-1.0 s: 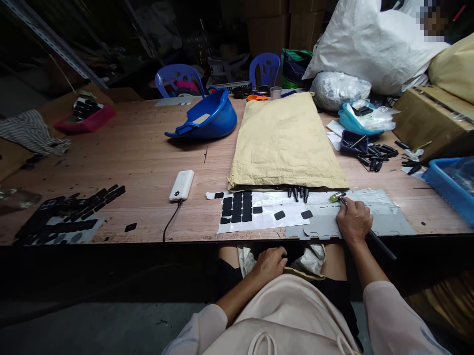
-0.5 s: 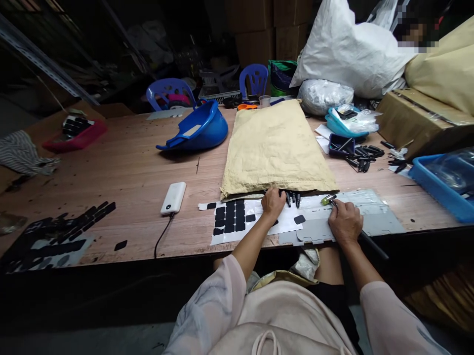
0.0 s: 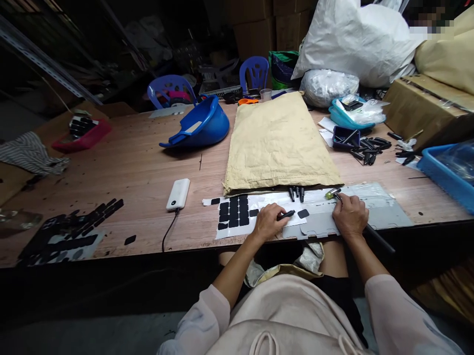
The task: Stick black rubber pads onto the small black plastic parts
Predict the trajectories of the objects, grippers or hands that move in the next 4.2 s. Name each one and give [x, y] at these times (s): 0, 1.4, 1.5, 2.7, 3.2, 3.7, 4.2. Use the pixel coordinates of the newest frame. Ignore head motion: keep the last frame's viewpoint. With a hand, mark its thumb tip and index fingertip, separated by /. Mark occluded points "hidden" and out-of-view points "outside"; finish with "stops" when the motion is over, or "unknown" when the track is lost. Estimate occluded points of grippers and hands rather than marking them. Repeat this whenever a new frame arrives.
small hammer with yellow-green head: [361, 222] [325, 243] [326, 241] [359, 223] stops
small black plastic part: [286, 214] [290, 216] [290, 216] [294, 252] hidden hidden hidden
small black plastic part: [291, 194] [291, 194] [291, 194] [291, 194] [291, 194] [289, 192] [288, 214]
left hand: [285, 217]/[284, 215] [291, 220]/[291, 216] [291, 220]/[291, 216] [288, 250]/[293, 247] [287, 249]/[289, 251] [290, 196]/[286, 199] [287, 218]/[286, 214]
right hand: [338, 200]/[338, 195] [304, 221]/[298, 212] [306, 220]/[301, 210] [336, 203]/[335, 197] stops

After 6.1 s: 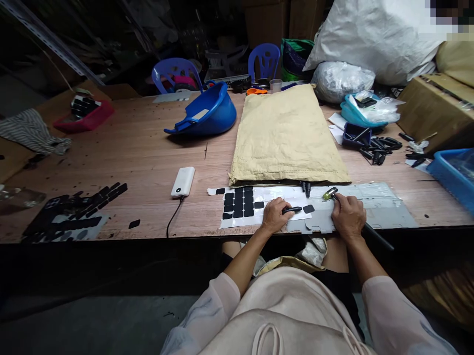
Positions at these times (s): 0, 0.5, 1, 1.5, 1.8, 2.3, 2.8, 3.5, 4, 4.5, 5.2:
small hammer with yellow-green head: [358, 221] [360, 221] [359, 221] [358, 221] [359, 221] [358, 221] [338, 232] [328, 237] [323, 235] [333, 236] [341, 235]
left hand: [291, 212]/[292, 210] [282, 253]/[283, 251] [272, 184]/[273, 184] [276, 178]/[272, 183] [277, 182]/[273, 186] [291, 215]/[291, 210] [293, 214]/[292, 209] [293, 214]/[292, 208] [294, 215]/[293, 209] [293, 214]/[293, 209] [290, 213]/[292, 209]
right hand: [336, 201]/[335, 195] [337, 201]/[335, 195] [336, 201]/[335, 195] [336, 201]/[335, 195] [336, 201]/[336, 195] [336, 201]/[335, 195] [317, 209]/[312, 202] [307, 214]/[302, 207] [304, 214]/[297, 205] [311, 212]/[305, 206] [321, 211]/[317, 205]

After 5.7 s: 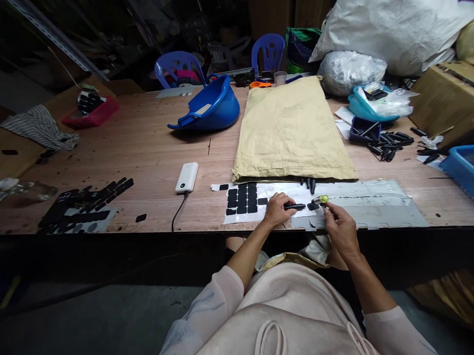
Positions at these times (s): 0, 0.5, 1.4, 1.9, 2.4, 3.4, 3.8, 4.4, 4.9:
small hammer with yellow-green head: [346, 233] [329, 233] [372, 222] [374, 217] [374, 217] [373, 218] [345, 225] [331, 228] [346, 224]
small black plastic part: [295, 206] [295, 205] [296, 205] [298, 250] hidden hidden hidden hidden hidden
small black plastic part: [301, 182] [301, 182] [301, 182] [301, 182] [301, 182] [293, 204] stops
left hand: [293, 210]/[294, 205] [297, 210]/[296, 205] [296, 210]/[296, 205] [294, 249]/[297, 245] [300, 226]/[300, 227] [294, 207]/[294, 202] stops
right hand: [325, 209]/[321, 203] [307, 210]/[302, 203] [348, 198]/[344, 191] [350, 196]/[349, 191] [349, 196]/[348, 191] [350, 196]/[349, 191] [326, 200]/[321, 194] [307, 206]/[301, 200] [326, 200]/[322, 193]

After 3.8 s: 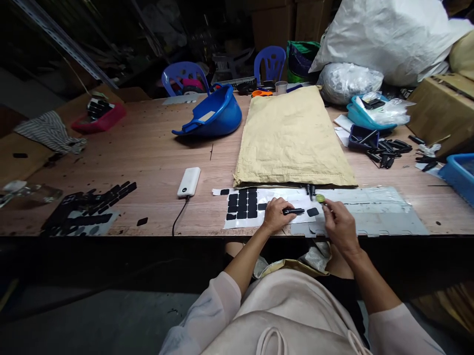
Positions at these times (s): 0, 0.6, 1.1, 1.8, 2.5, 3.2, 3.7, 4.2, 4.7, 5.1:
small hammer with yellow-green head: [345, 232] [331, 235] [346, 231] [371, 222] [371, 223] [369, 223] [371, 224] [335, 233] [335, 232] [342, 232]
small black plastic part: [313, 191] [313, 191] [313, 191] [313, 191] [313, 191] [311, 202] [295, 212] stops
left hand: [294, 215]/[294, 209] [295, 215]/[295, 210] [294, 215]/[295, 210] [294, 211]/[294, 210] [300, 246]/[302, 245] [307, 205]/[305, 205] [295, 215]/[294, 210] stops
right hand: [325, 207]/[321, 200] [307, 212]/[301, 206] [326, 206]/[321, 199] [348, 201]/[347, 195] [347, 201]/[347, 196] [347, 201]/[346, 196] [348, 200]/[348, 196] [312, 212]/[307, 203] [312, 211]/[306, 203] [321, 209]/[316, 202]

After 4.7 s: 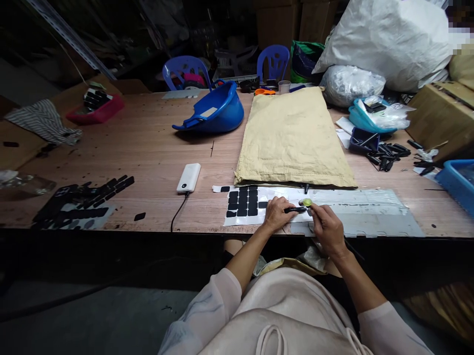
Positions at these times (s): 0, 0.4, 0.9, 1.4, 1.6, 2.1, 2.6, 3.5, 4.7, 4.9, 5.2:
small hammer with yellow-green head: [334, 232] [340, 232] [364, 223] [364, 223] [365, 223] [363, 223] [363, 223] [364, 224] [334, 232] [337, 233] [350, 228]
small black plastic part: [295, 209] [294, 210] [295, 208] [294, 209] [295, 209] [282, 251] hidden hidden hidden hidden hidden
small black plastic part: [307, 188] [307, 188] [307, 188] [307, 188] [307, 188] [307, 188] [307, 188] [295, 211] stops
left hand: [296, 213]/[296, 208] [295, 212]/[295, 209] [293, 207]/[294, 209] [291, 206]/[291, 211] [292, 205]/[291, 211] [281, 250]/[281, 251] [302, 203]/[301, 201] [293, 214]/[293, 210] stops
right hand: [312, 211]/[306, 203] [320, 209]/[315, 202] [342, 203]/[340, 198] [341, 203]/[339, 197] [341, 203]/[340, 197] [341, 203]/[339, 197] [340, 203]/[339, 197] [341, 203]/[340, 198] [311, 211]/[305, 205] [313, 212]/[307, 206] [328, 204]/[324, 198]

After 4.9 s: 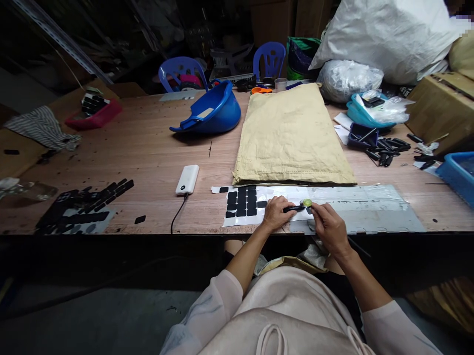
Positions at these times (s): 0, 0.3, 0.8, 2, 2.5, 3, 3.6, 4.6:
small hammer with yellow-green head: [337, 231] [350, 225] [363, 218] [364, 218] [364, 218] [364, 219] [364, 218] [331, 225]
left hand: [294, 211]/[295, 207] [294, 212]/[295, 207] [294, 210]/[295, 206] [281, 192]/[283, 189] [284, 170]/[282, 172] unknown
right hand: [313, 210]/[307, 204] [328, 202]/[324, 196] [341, 199]/[338, 194] [340, 199]/[339, 194] [339, 200]/[339, 195] [339, 200]/[339, 195] [339, 199]/[339, 194] [308, 208]/[302, 200]

